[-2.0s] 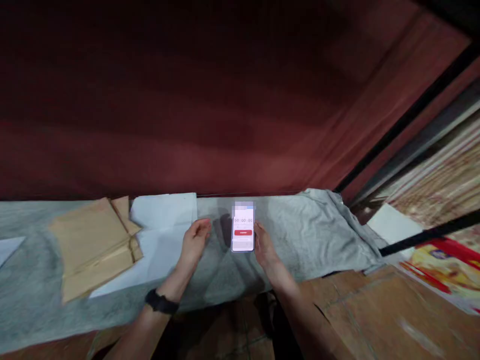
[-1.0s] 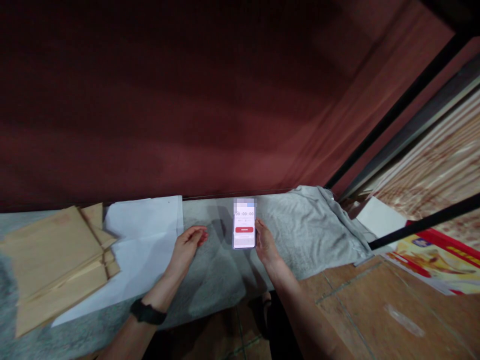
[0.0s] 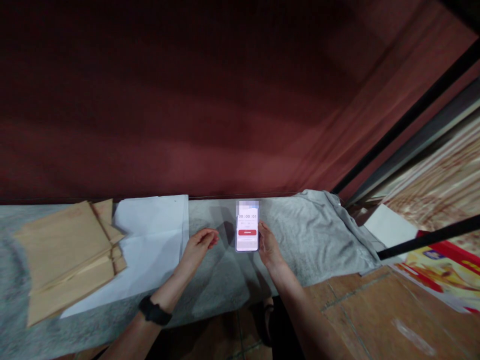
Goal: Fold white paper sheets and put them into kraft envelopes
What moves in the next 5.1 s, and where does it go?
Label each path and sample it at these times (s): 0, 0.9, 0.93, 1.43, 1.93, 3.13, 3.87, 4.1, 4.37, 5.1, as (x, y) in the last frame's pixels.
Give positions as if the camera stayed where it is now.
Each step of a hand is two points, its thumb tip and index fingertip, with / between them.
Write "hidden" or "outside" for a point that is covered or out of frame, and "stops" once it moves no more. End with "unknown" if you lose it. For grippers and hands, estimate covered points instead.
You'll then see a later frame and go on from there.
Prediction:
smartphone in lavender case: (247, 227) (269, 223) (272, 223) (298, 224) (302, 226) stops
white paper sheet: (147, 241) (147, 241) (147, 241) (147, 241) (147, 241) (152, 248) (157, 248) (162, 248) (166, 247) (223, 237)
left hand: (217, 233)/(218, 235) (188, 237)/(174, 230) (188, 237)/(174, 230) (186, 237)/(176, 231) (183, 240)/(172, 232) (187, 248)/(192, 243) (164, 251)/(161, 248) (158, 252)/(156, 246) (155, 253)/(155, 243) (174, 245)/(175, 232)
right hand: (255, 224)/(253, 223) (275, 219)/(274, 219) (277, 218)/(276, 219) (303, 219)/(302, 222) (309, 219)/(308, 221) (204, 245)/(196, 239) (187, 245)/(187, 250) (191, 245)/(190, 253) (197, 245)/(193, 252) (251, 230)/(255, 231)

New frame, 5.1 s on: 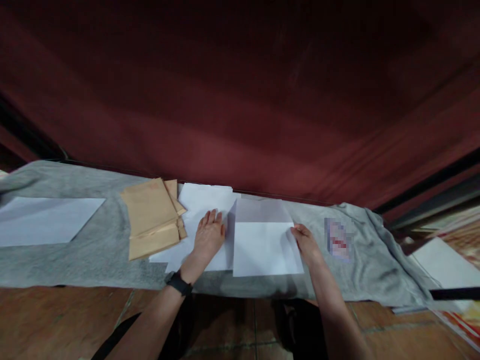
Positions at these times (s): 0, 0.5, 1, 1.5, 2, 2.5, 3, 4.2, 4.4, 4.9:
white paper sheet: (263, 229) (279, 236) (274, 236) stops
left hand: (221, 226)/(222, 215) (244, 239)/(249, 231) (232, 236)/(237, 228) (266, 241)/(266, 228) (260, 232)/(258, 219) (253, 232)/(248, 218) (262, 256)/(265, 238) (265, 231)/(267, 219) (262, 222)/(263, 211) (263, 219)/(259, 207)
right hand: (290, 228)/(292, 231) (302, 236)/(301, 234) (294, 238)/(293, 240) (289, 234)/(288, 225) (270, 230)/(274, 219) (288, 232)/(294, 223) (268, 256)/(271, 240) (270, 226)/(268, 218) (267, 220)/(266, 212) (275, 219)/(280, 211)

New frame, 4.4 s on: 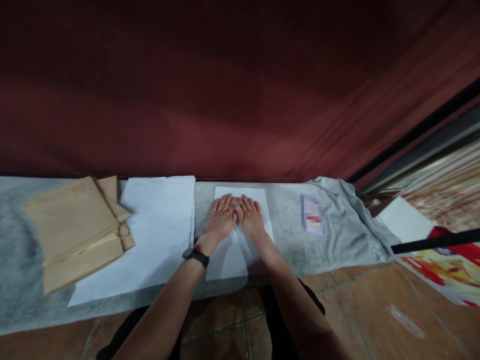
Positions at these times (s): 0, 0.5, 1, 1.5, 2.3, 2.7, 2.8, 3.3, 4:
left hand: (233, 212)/(234, 200) (234, 209)/(229, 196) (239, 219)/(240, 205) (248, 233)/(248, 216) (240, 211)/(242, 199) (232, 203)/(230, 191) (231, 202)/(227, 191) (228, 204)/(223, 191) (248, 242)/(250, 224)
right hand: (238, 210)/(238, 200) (248, 206)/(254, 196) (258, 207)/(263, 199) (246, 217)/(243, 208) (247, 207)/(246, 199) (247, 204)/(251, 194) (248, 204)/(254, 194) (253, 205)/(260, 196) (248, 232)/(249, 217)

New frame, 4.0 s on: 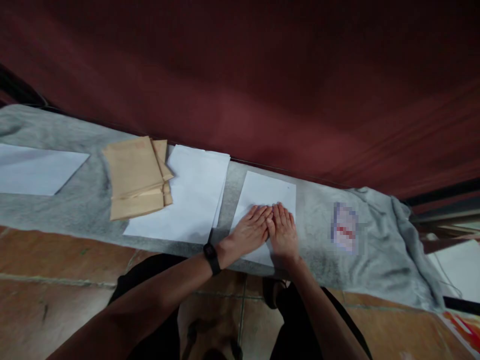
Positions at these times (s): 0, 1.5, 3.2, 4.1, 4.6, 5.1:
white paper sheet: (266, 212) (266, 212) (265, 215) (293, 152) (280, 189) (272, 209)
left hand: (267, 231)/(273, 215) (254, 227)/(253, 208) (244, 195)/(244, 191) (255, 163)/(247, 170) (250, 197)/(238, 202) (238, 218)/(251, 197)
right hand: (270, 221)/(273, 207) (273, 236)/(284, 220) unknown

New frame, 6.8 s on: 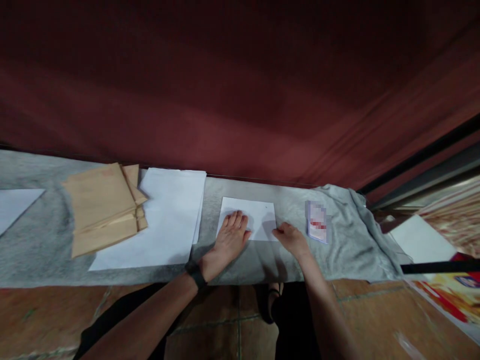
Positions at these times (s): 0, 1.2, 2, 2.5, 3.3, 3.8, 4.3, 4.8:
left hand: (248, 231)/(246, 219) (235, 216)/(230, 201) (241, 227)/(242, 212) (238, 224)/(232, 207) (238, 228)/(232, 209) (241, 226)/(240, 211) (235, 219)/(233, 206) (217, 215)/(221, 200)
right hand: (276, 231)/(277, 234) (258, 217)/(267, 207) (249, 219)/(253, 208) (260, 221)/(269, 210) (269, 221)/(267, 225) (266, 216)/(267, 212) (243, 217)/(246, 206) (246, 220)/(249, 207)

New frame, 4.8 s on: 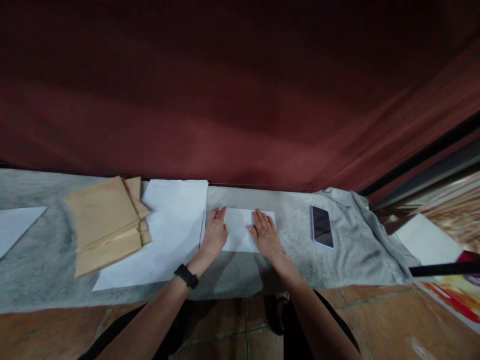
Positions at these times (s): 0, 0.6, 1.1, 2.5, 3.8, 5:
left hand: (221, 225)/(224, 208) (243, 239)/(247, 221) (242, 235)/(237, 217) (245, 229)/(240, 212) (252, 242)/(252, 226) (253, 243)/(252, 225)
right hand: (250, 228)/(253, 214) (247, 230)/(246, 216) (252, 233)/(257, 218) (255, 228)/(261, 215) (257, 237)/(260, 221) (254, 235)/(252, 222)

